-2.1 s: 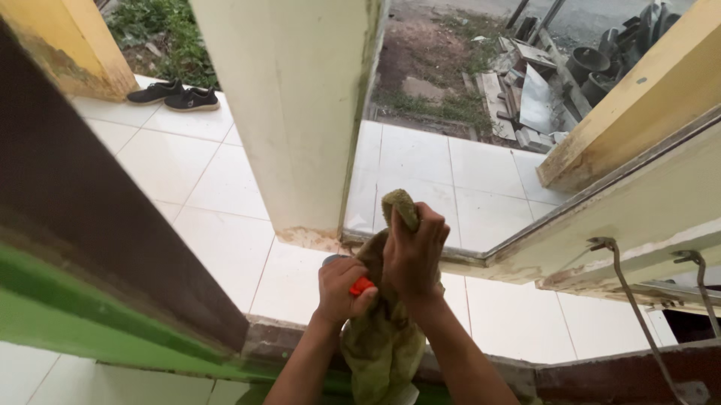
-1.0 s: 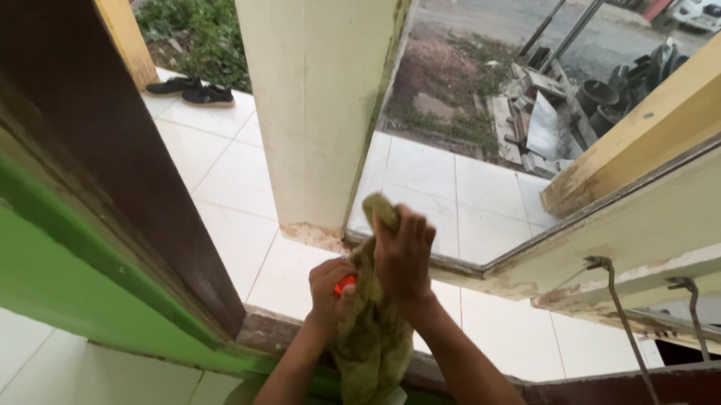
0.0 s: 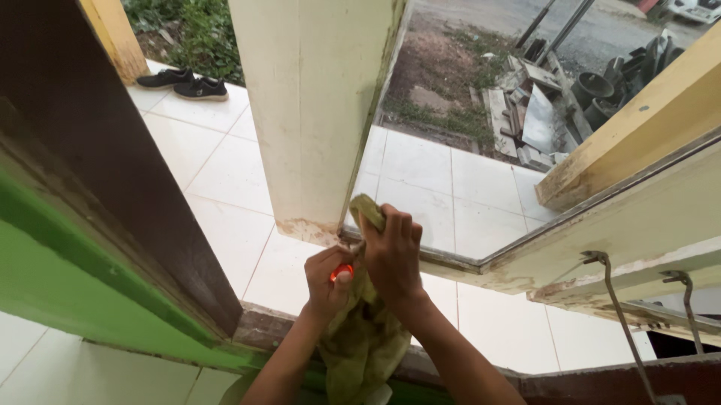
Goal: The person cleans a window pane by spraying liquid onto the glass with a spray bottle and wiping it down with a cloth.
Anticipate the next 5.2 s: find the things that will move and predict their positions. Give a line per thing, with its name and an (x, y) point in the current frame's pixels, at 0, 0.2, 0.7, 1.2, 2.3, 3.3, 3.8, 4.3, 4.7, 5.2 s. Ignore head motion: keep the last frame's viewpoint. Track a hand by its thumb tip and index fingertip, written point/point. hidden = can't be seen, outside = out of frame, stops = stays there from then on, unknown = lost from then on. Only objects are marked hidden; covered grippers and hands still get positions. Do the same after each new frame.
olive green cloth: (365, 317) (365, 306) (363, 308) (367, 298) (379, 300) (375, 312) (367, 331) (368, 328) (369, 333) (378, 326)
spray bottle with orange nozzle: (341, 273) (341, 275) (342, 275) (343, 275) (350, 278) (351, 283) (350, 286) (350, 284) (352, 285) (354, 289)
left hand: (347, 270)/(353, 261) (347, 271)/(352, 265) (342, 270)/(352, 268) (343, 270)/(353, 269) (357, 275)/(360, 272) (366, 279)/(361, 273) (368, 283)/(359, 273) (368, 281)/(357, 274) (370, 282)/(359, 275) (374, 286)/(361, 275)
right hand: (369, 230)/(364, 204) (375, 215)/(368, 189) (367, 225)/(364, 187) (391, 209)/(396, 187) (431, 226)/(443, 200) (381, 205)/(382, 186) (360, 252)/(357, 230) (362, 246)/(355, 225) (365, 262)/(366, 256) (413, 269)/(403, 254)

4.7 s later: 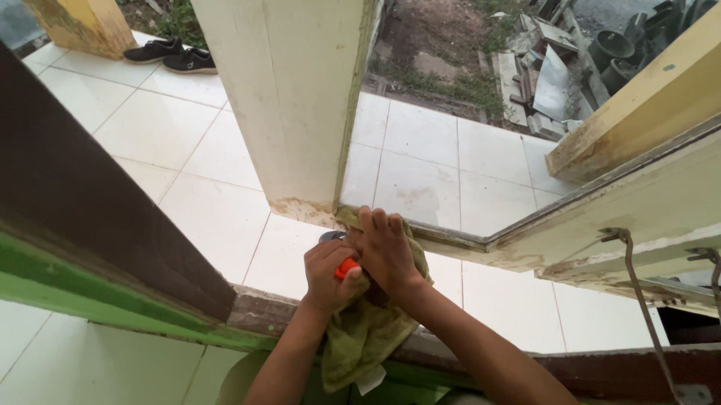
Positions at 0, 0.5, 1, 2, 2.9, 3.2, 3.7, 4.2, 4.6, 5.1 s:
olive green cloth: (367, 315) (376, 307) (396, 294) (430, 283) (484, 284) (478, 297) (479, 290) (448, 265) (450, 249) (438, 253)
spray bottle with orange nozzle: (346, 269) (348, 272) (346, 269) (365, 272) (485, 259) (491, 257) (465, 267) (387, 270) (397, 279) (396, 278)
left hand: (365, 266)/(354, 257) (370, 268)/(356, 257) (370, 269)/(352, 259) (389, 277)/(369, 262) (521, 241)/(498, 257) (528, 244)/(487, 262) (500, 253)/(464, 270) (403, 261)/(394, 268) (422, 278)/(401, 271) (421, 278)/(402, 272)
right hand: (362, 242)/(363, 236) (413, 248)/(402, 232) (468, 268)/(468, 244) (467, 270)/(475, 258) (488, 261)/(504, 245) (496, 262)/(515, 242) (509, 234)/(546, 215) (455, 201)/(485, 179) (492, 204)/(521, 182) (464, 207)/(475, 189)

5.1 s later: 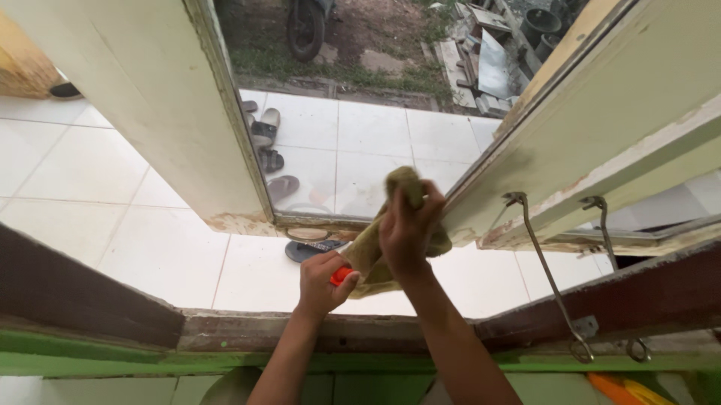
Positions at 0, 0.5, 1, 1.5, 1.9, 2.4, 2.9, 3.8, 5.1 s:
olive green cloth: (374, 245) (367, 250) (380, 240) (364, 244) (362, 243) (381, 246) (375, 257) (363, 256) (354, 250)
right hand: (393, 197)/(397, 179) (359, 193)/(373, 168) (415, 197)/(428, 177) (375, 202)/(376, 190) (376, 197)/(380, 181) (413, 203)/(415, 190) (356, 213)/(352, 202) (364, 220)/(366, 215) (353, 205)/(350, 197)

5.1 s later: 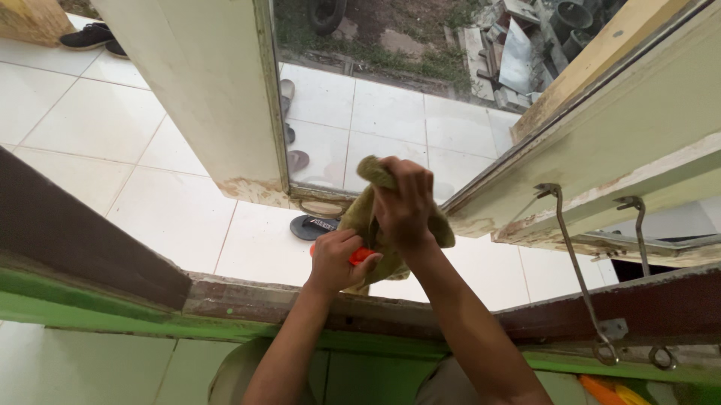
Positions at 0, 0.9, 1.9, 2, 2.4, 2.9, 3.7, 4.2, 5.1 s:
olive green cloth: (370, 225) (408, 238) (416, 235) (410, 236) (394, 243) (387, 254) (383, 217) (402, 219) (389, 229)
spray bottle with orange nozzle: (359, 258) (361, 257) (362, 260) (362, 260) (360, 260) (358, 261) (358, 262) (353, 252) (345, 244)
left hand: (381, 256)/(353, 255) (385, 255)/(363, 253) (384, 258)/(365, 255) (385, 260)/(365, 256) (383, 260)/(364, 256) (381, 258)/(361, 256) (384, 259)/(360, 256) (375, 247)/(364, 245) (356, 234)/(359, 238)
right hand: (373, 179)/(372, 170) (448, 185)/(450, 182) (460, 183)/(480, 167) (449, 189)/(467, 175) (421, 213)/(433, 200) (412, 226)/(421, 211) (382, 224)/(382, 208) (452, 167)/(476, 148) (417, 154)/(432, 129)

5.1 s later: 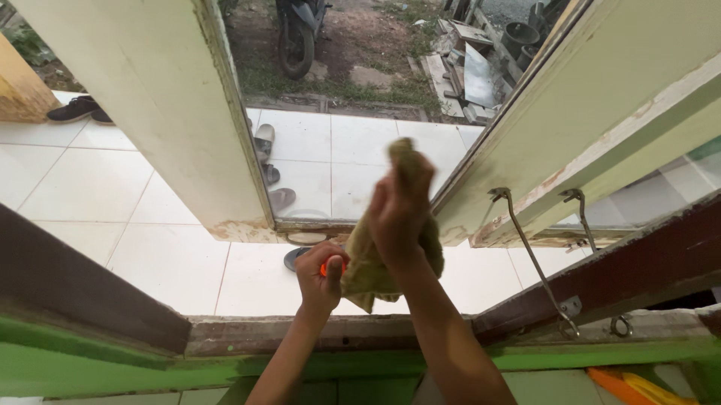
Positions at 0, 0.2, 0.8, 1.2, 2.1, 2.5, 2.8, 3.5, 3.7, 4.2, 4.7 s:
olive green cloth: (370, 247) (367, 252) (376, 259) (385, 250) (381, 261) (379, 252) (371, 266) (358, 267) (360, 260) (367, 258) (365, 277)
spray bottle with orange nozzle: (331, 268) (331, 270) (339, 273) (340, 271) (343, 273) (341, 272) (338, 273) (327, 281) (326, 282) (327, 290) (322, 299)
left hand: (339, 256)/(346, 261) (338, 256)/(344, 261) (349, 257)/(353, 265) (347, 258)/(352, 265) (351, 255)/(356, 267) (349, 256)/(354, 267) (343, 255)/(349, 268) (331, 262)/(339, 275) (332, 264)/(340, 276) (335, 275)/(342, 284) (331, 284)/(339, 293)
right hand: (384, 176)/(393, 152) (357, 187)/(358, 160) (390, 189)/(397, 168) (428, 191)/(444, 172) (391, 188)/(398, 163) (412, 196)/(422, 173) (358, 194)/(357, 179) (331, 203)/(332, 192) (346, 221)/(346, 213) (370, 196)/(364, 183) (346, 241)/(342, 234)

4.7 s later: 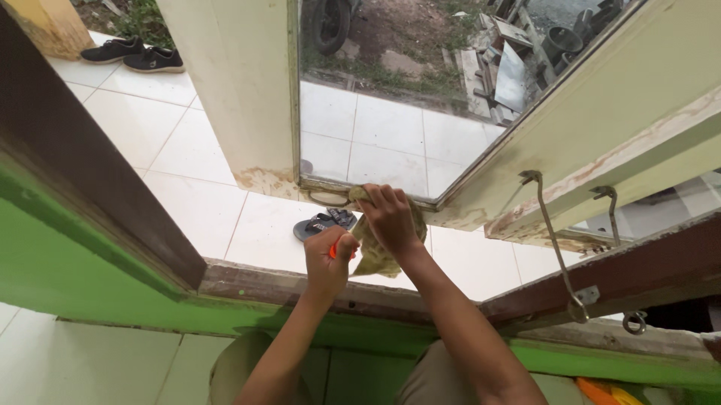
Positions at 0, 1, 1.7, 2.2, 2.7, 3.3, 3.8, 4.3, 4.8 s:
olive green cloth: (376, 242) (397, 242) (395, 226) (368, 200) (366, 207) (345, 205) (333, 200) (321, 197) (358, 217)
spray bottle with orange nozzle: (338, 250) (375, 256) (365, 258) (322, 238) (314, 238) (310, 238) (309, 236) (305, 238) (311, 241)
left hand: (350, 235)/(353, 249) (391, 258)/(378, 243) (387, 249)/(372, 220) (341, 222)/(343, 226) (324, 219)/(330, 224) (321, 220)/(326, 227) (326, 221)/(323, 237) (321, 224)/(322, 234) (327, 228)/(328, 237)
right hand: (362, 205)/(360, 197) (440, 222)/(430, 217) (416, 203)/(438, 185) (359, 165)/(358, 150) (358, 183)/(356, 175) (326, 179)/(325, 173) (334, 165)/(330, 151) (302, 161)/(305, 152) (326, 208)/(326, 203)

